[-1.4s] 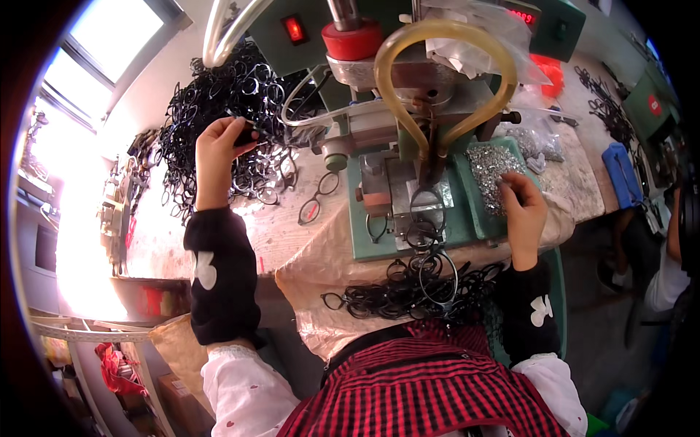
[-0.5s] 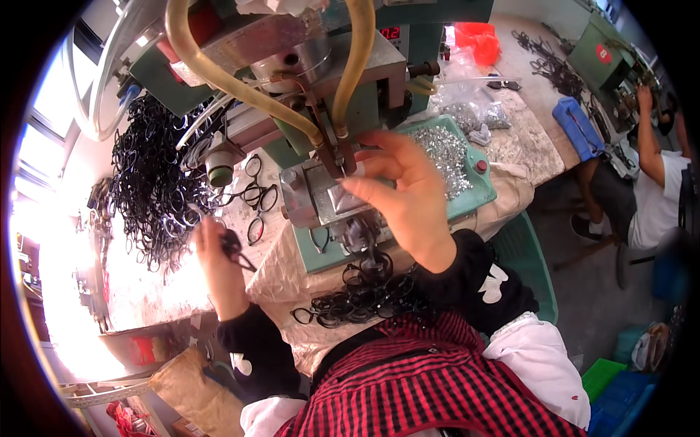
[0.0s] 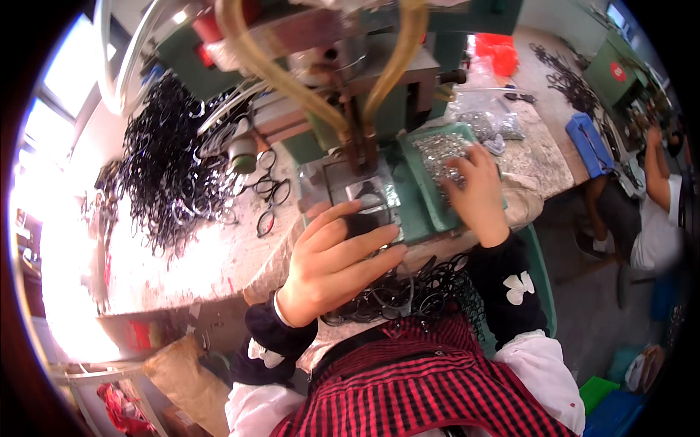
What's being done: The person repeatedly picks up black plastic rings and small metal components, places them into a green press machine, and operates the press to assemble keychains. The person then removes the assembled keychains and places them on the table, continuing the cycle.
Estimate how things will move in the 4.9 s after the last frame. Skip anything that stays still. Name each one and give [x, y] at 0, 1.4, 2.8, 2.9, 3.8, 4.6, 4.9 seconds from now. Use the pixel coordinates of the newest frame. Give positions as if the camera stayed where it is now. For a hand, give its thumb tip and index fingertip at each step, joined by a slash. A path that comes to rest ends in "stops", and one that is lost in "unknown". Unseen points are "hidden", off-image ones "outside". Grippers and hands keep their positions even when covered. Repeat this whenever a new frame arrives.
black eyeglass frame: hidden [220, 224] [380, 245] [381, 248] [381, 248] hidden hidden
black eyeglass frame: hidden hidden hidden hidden [243, 215] [306, 274] [383, 246]
left hand: [385, 265]/[399, 252] [218, 205]/[213, 187] [368, 266]/[365, 246] [371, 284]/[346, 243] [235, 202]/[240, 202] [280, 232]/[308, 229] [388, 227]/[401, 247]
right hand: [449, 180]/[454, 165] [456, 204]/[455, 193] [442, 168]/[444, 161] [459, 167]/[458, 161] [451, 199]/[449, 190] [397, 189]/[391, 158] [453, 178]/[457, 170]

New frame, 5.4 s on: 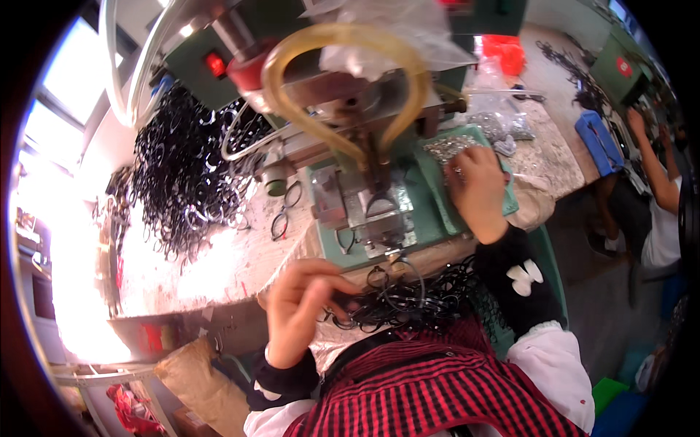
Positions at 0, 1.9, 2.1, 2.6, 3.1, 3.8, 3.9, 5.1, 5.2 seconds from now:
black eyeglass frame: hidden hidden hidden [203, 274] [209, 272] [259, 227] [259, 214] [388, 255] [388, 255]
left hand: [320, 273]/[332, 270] [391, 268]/[406, 251] [391, 265]/[409, 251] [205, 279]/[196, 272] [215, 280]/[213, 280] [183, 244]/[215, 221] [193, 228]/[220, 207] [366, 298]/[353, 287] [279, 279]/[263, 267]
right hand: [454, 169]/[457, 165] [464, 181]/[468, 168] [456, 181]/[458, 173] [512, 168]/[501, 162] [494, 190]/[493, 182] [389, 184]/[400, 150] [386, 184]/[397, 150] [477, 170]/[484, 161] [475, 174]/[483, 165]

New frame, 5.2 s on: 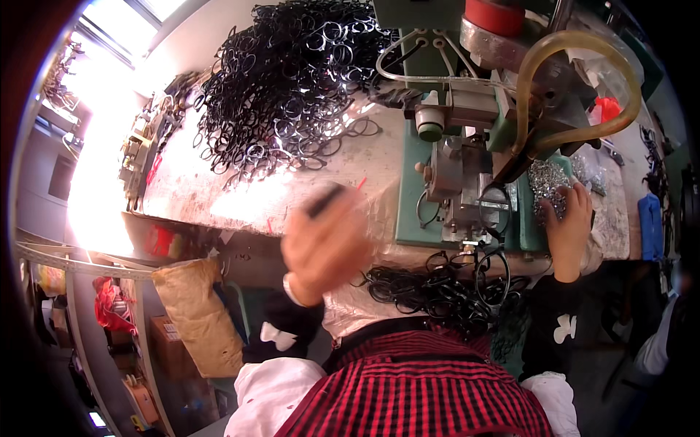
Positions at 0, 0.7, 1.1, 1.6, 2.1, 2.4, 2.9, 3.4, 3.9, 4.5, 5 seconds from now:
black eyeglass frame: hidden [303, 148] [331, 160] [363, 130] [357, 241] [353, 96] [399, 151] [382, 122] [490, 246] stops
left hand: [360, 230]/[355, 211] [306, 164]/[310, 151] [335, 157]/[342, 166] [366, 106]/[413, 109] [365, 190]/[421, 167] [369, 61]/[403, 74] [368, 109]/[402, 115] [407, 109]/[437, 134] [499, 229]/[501, 254] [319, 174]/[320, 174] [351, 144]/[347, 138]
right hand: [553, 201]/[564, 196] [567, 225]/[572, 220] [515, 184]/[527, 165] [503, 180]/[520, 148] [548, 185]/[551, 183] [571, 196]/[569, 188] [495, 177]/[516, 159] [503, 194]/[523, 157] [549, 199]/[554, 199] [565, 198]/[566, 191] [559, 218]/[561, 211]

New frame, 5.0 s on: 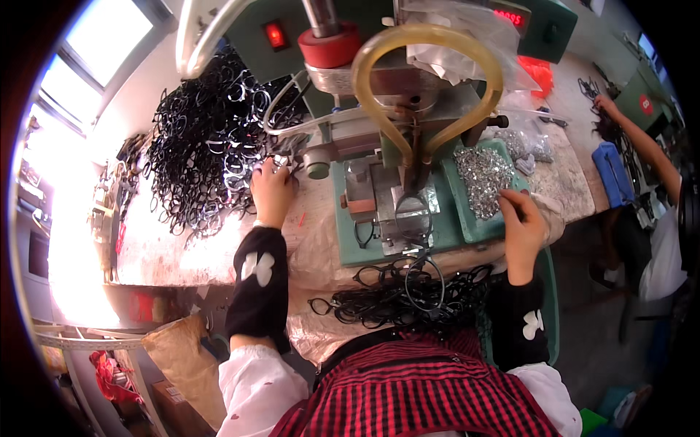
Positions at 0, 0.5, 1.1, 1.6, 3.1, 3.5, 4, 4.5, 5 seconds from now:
black eyeglass frame: [273, 166] [277, 216] [424, 278] [415, 250] [414, 251] hidden hidden hidden hidden
black eyeglass frame: hidden hidden hidden hidden [284, 208] [336, 261] [421, 256] [414, 252] [414, 252]
left hand: [288, 182]/[284, 177] [261, 202]/[262, 185] [401, 236]/[427, 248] [413, 224]/[439, 225] [279, 209]/[282, 201] [364, 278]/[372, 257] [402, 275]/[433, 253] [215, 238]/[206, 227] [268, 203]/[268, 201]
right hand: [503, 202]/[504, 195] [432, 188]/[441, 166] [434, 200]/[437, 167] [469, 188]/[471, 179] [425, 189]/[440, 154] [428, 200]/[434, 156] [488, 188]/[493, 186] [501, 183]/[502, 174] [508, 214]/[511, 208]

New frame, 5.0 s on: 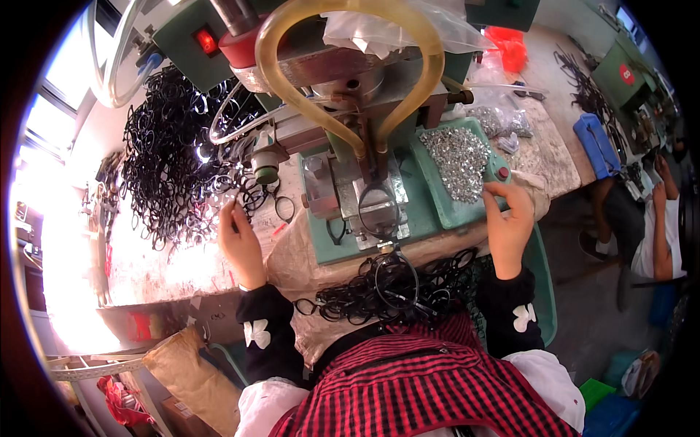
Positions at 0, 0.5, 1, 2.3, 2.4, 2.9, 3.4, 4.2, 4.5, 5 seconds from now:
black eyeglass frame: [235, 205] [255, 223] [391, 286] [385, 247] [385, 247] [385, 247] hidden hidden hidden hidden
black eyeglass frame: hidden hidden hidden [233, 214] [236, 212] [241, 222] [385, 240] [386, 247] stops
black eyeglass frame: hidden hidden hidden hidden hidden hidden hidden hidden [224, 204] [207, 187]
left hand: [239, 208]/[240, 206] [239, 208]/[260, 214] [382, 245]/[399, 266] [246, 226]/[241, 223] [249, 219]/[245, 219] [252, 221]/[255, 220] [420, 292]/[395, 291] [186, 291]/[172, 283] [243, 225]/[244, 213] [189, 184]/[200, 174]
right hand: [486, 195]/[489, 188] [389, 176]/[400, 140] [410, 186]/[408, 153] [478, 188]/[480, 179] [491, 198]/[494, 190] [389, 176]/[400, 139] [412, 178]/[412, 149] [480, 171]/[482, 167] [448, 155]/[449, 147] [486, 203]/[486, 194]

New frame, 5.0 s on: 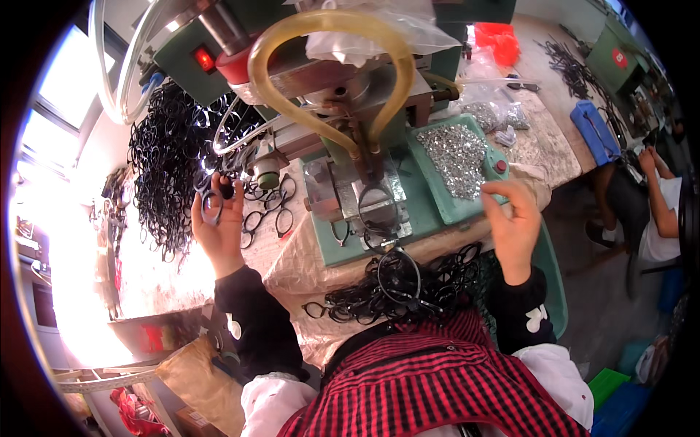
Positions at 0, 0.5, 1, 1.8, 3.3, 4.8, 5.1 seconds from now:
black eyeglass frame: [214, 197] [255, 239] [386, 238] [376, 245] stops
black eyeglass frame: hidden hidden hidden hidden [313, 283] [387, 244] [387, 244]
left hand: [197, 195]/[207, 184] [235, 216]/[248, 210] [381, 205]/[409, 236] [218, 267]/[213, 264] [288, 233]/[328, 237] [274, 212]/[273, 205] [289, 214]/[290, 197]
right hand: [486, 197]/[485, 188] [379, 178]/[389, 137] [452, 171]/[457, 154] [494, 156]/[489, 153] [396, 191]/[395, 155] [492, 192]/[492, 182] [439, 185]/[434, 172]

